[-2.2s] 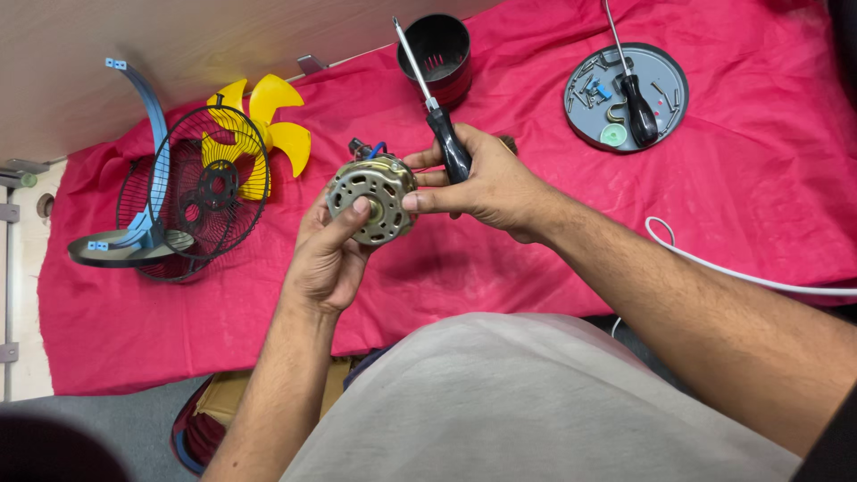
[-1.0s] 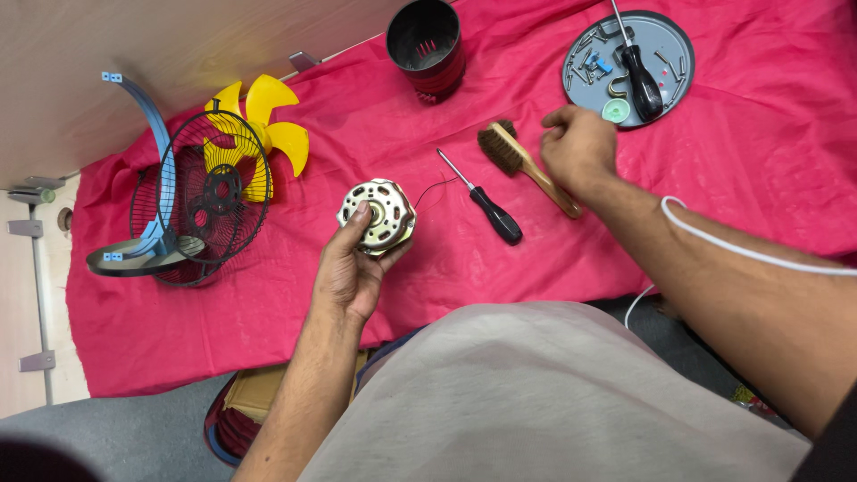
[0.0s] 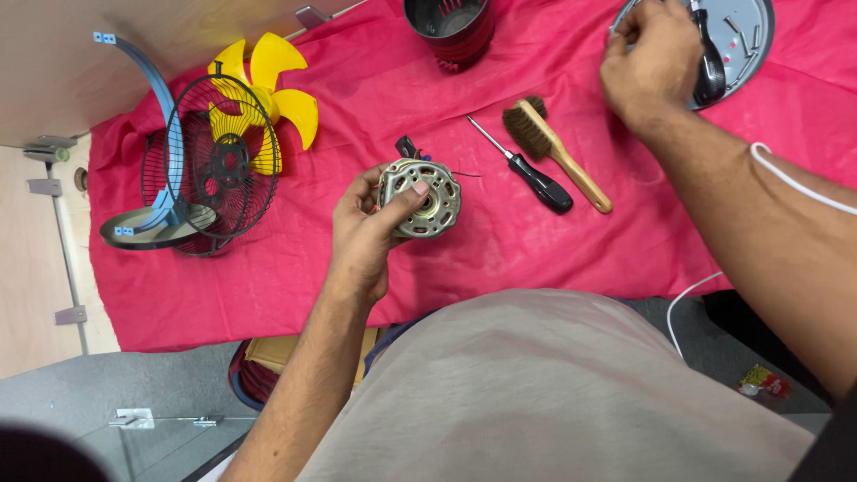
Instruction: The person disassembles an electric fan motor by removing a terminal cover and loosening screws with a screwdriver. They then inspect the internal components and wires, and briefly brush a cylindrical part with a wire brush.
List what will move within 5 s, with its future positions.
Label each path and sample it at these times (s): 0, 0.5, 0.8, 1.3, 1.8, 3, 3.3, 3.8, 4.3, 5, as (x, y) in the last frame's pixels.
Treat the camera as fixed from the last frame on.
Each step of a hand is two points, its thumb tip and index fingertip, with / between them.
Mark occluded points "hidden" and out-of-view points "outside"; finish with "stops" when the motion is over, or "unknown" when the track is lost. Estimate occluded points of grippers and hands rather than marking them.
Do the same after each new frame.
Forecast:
metal fan motor: (420, 198) (430, 216) (413, 217) (418, 229) (422, 228) (427, 199) (435, 204) (419, 199) (426, 208) (443, 205)
long metal screw: hidden (464, 119) (424, 135) (411, 192) (412, 188) hidden hidden hidden hidden hidden
left hand: (418, 187)/(405, 167) (424, 206)/(419, 175) (399, 201)/(402, 176) (418, 224)/(411, 180) (429, 227)/(418, 177) (404, 188)/(413, 140) (407, 175)/(438, 147) (396, 179)/(399, 142) (407, 188)/(410, 154) (431, 186)/(434, 151)
right hand: (622, 43)/(625, 41) (464, 136)/(463, 126) (426, 142)/(421, 129) (421, 189)/(419, 179) (433, 193)/(428, 179) (437, 225)/(454, 126) (442, 236)/(456, 126) (471, 164)/(477, 126) (659, 58)/(652, 45) (620, 44)/(618, 53)

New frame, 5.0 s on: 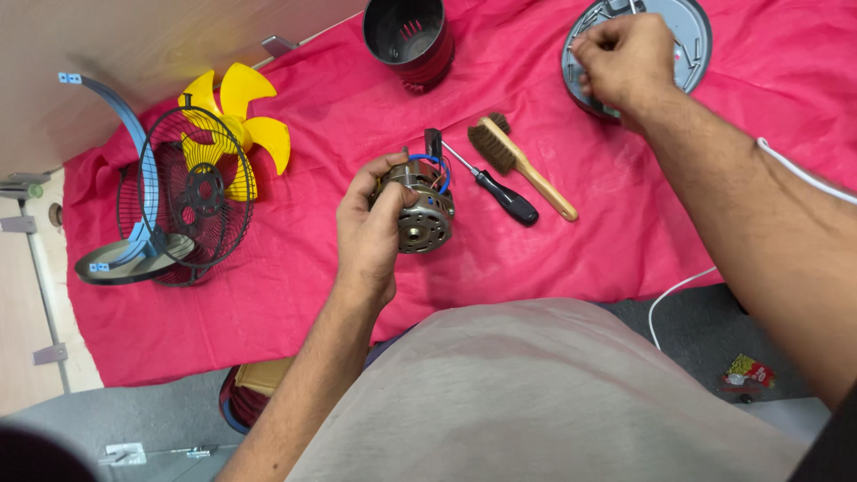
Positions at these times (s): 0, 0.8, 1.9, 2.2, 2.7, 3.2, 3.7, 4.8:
metal fan motor: (419, 209) (344, 200) (313, 206) (330, 205) (331, 204) (334, 203) stops
left hand: (406, 191)/(407, 158) (380, 210)/(311, 154) (371, 211)/(283, 195) (380, 213)/(302, 193) (379, 213)/(306, 192) (378, 211)/(307, 190) (383, 216)/(308, 197) (385, 214)/(310, 196)
right hand: (577, 47)/(576, 55) (381, 168)/(373, 167) (362, 167)/(347, 148) (356, 178)/(354, 167) (361, 174)/(366, 167) (368, 173)/(375, 156) (379, 174)/(361, 161) (376, 181)/(361, 168)

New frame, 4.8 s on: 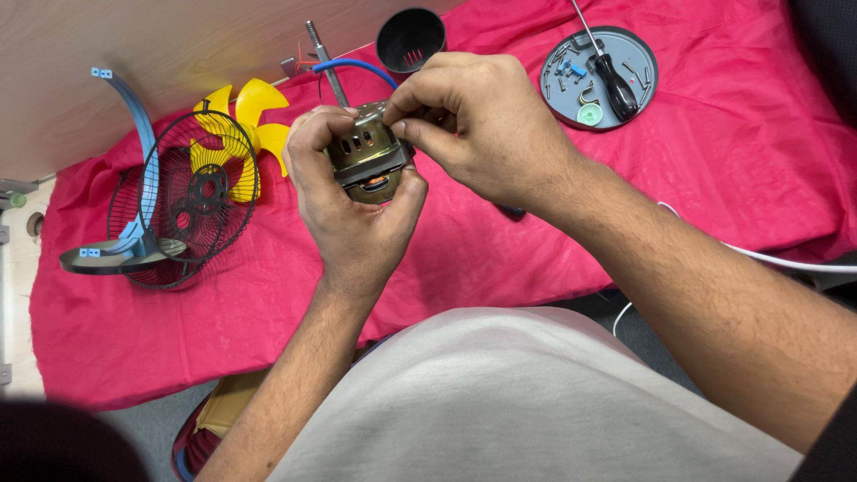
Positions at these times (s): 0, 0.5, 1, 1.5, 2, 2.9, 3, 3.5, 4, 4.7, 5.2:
metal fan motor: (368, 151) (365, 152) (366, 152) (384, 167) (386, 168) (382, 169) (383, 170) (382, 164) (378, 167) (374, 161) (365, 159)
left hand: (403, 168)/(349, 130) (404, 166)/(349, 130) (404, 169)/(353, 130) (413, 185)/(375, 134) (413, 185)/(396, 139) (416, 174)/(387, 135) (416, 177)/(388, 136) (412, 177)/(376, 138) (418, 172)/(373, 133) (408, 172)/(363, 133) (398, 174)/(348, 131)
right hand: (403, 127)/(393, 113) (404, 122)/(408, 113) (405, 125)/(409, 121) (423, 139)/(422, 129) (420, 142)/(424, 135) (413, 138)/(402, 128) (413, 138)/(405, 130) (403, 139)/(405, 130) (400, 137)/(410, 129) (401, 122)/(396, 107) (393, 120)/(388, 108)

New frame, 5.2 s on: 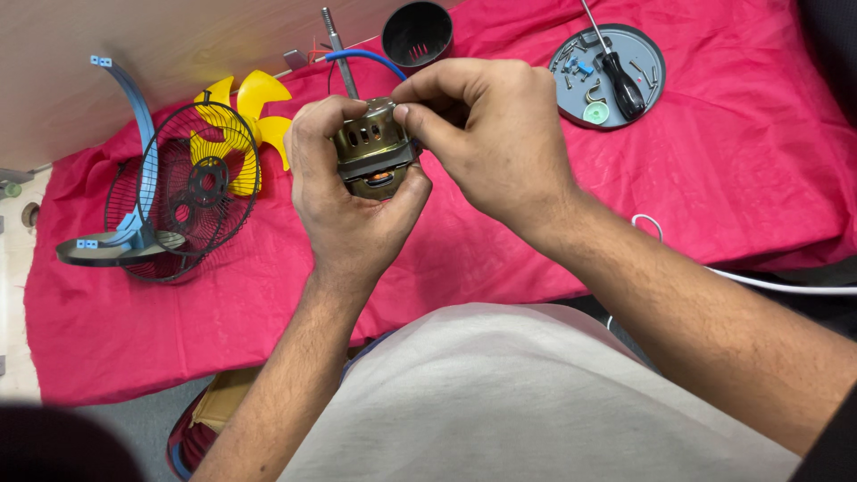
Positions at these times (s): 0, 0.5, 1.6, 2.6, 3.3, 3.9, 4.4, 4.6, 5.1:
metal fan motor: (374, 147) (367, 147) (372, 151) (374, 148) (375, 144) (393, 150) stops
small metal nut: (394, 106) hidden hidden (429, 85) (424, 99) hidden hidden hidden hidden
left hand: (407, 165)/(358, 119) (401, 165)/(353, 123) (408, 168)/(355, 123) (408, 166)/(352, 122) (412, 162)/(353, 116) (425, 167)/(385, 123) (430, 161)/(383, 117) stops
right hand: (404, 108)/(399, 96) (399, 121)/(396, 104) (416, 127)/(406, 114) (448, 77)/(434, 84) (441, 102)/(436, 80) (425, 126)/(417, 112) (428, 124)/(419, 106) (434, 112)/(423, 97) (422, 115)/(422, 100)

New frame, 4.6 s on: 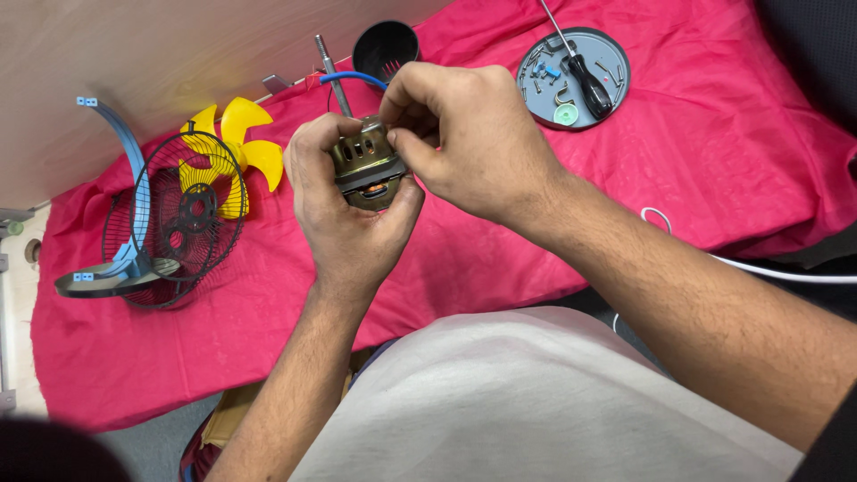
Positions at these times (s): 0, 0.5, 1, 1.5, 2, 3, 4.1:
metal fan motor: (367, 163) (367, 161) (367, 157) (366, 154) (354, 168) (349, 159) (356, 160)
left hand: (403, 175)/(353, 134) (400, 175)/(352, 135) (405, 171)/(351, 130) (408, 163)/(350, 127) (391, 178)/(342, 154) (384, 171)/(333, 152) (393, 170)/(340, 150)
right hand: (403, 128)/(392, 115) (392, 131)/(392, 117) (410, 122)/(399, 119) (400, 130)/(398, 121) (385, 134)/(382, 128) (395, 124)/(383, 119) (386, 128)/(386, 122)

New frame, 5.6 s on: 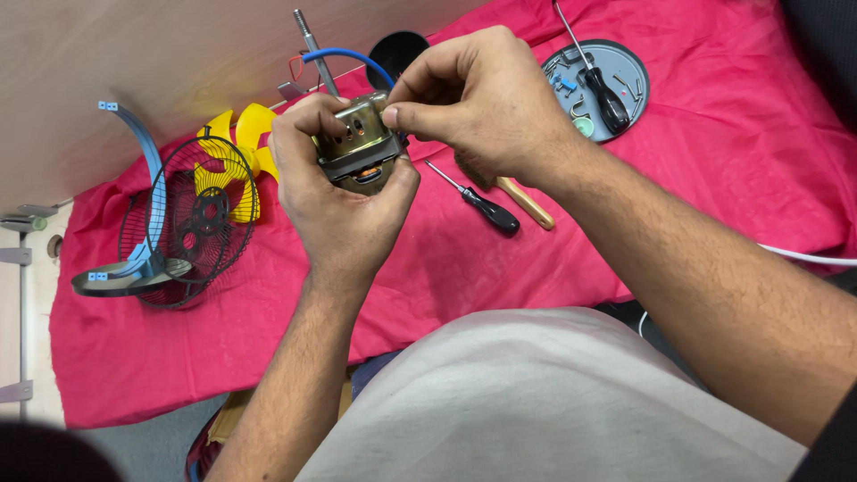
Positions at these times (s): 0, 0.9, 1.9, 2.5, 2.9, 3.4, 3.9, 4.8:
metal fan motor: (359, 142) (350, 144) (353, 148) (356, 151) (354, 147) (355, 148) (350, 144) (343, 152)
left hand: (396, 154)/(339, 138) (391, 157)/(332, 143) (393, 165)/(337, 141) (393, 167)/(339, 146) (393, 162)/(338, 146) (396, 161)/(339, 146) (395, 157)/(330, 144) (391, 160)/(323, 148)
right hand: (392, 114)/(397, 112) (383, 118)/(396, 112) (386, 120)/(384, 104) (395, 132)/(379, 118) (402, 108)/(393, 111) (380, 123)/(394, 106) (378, 111)/(390, 104) (369, 127)/(383, 110)

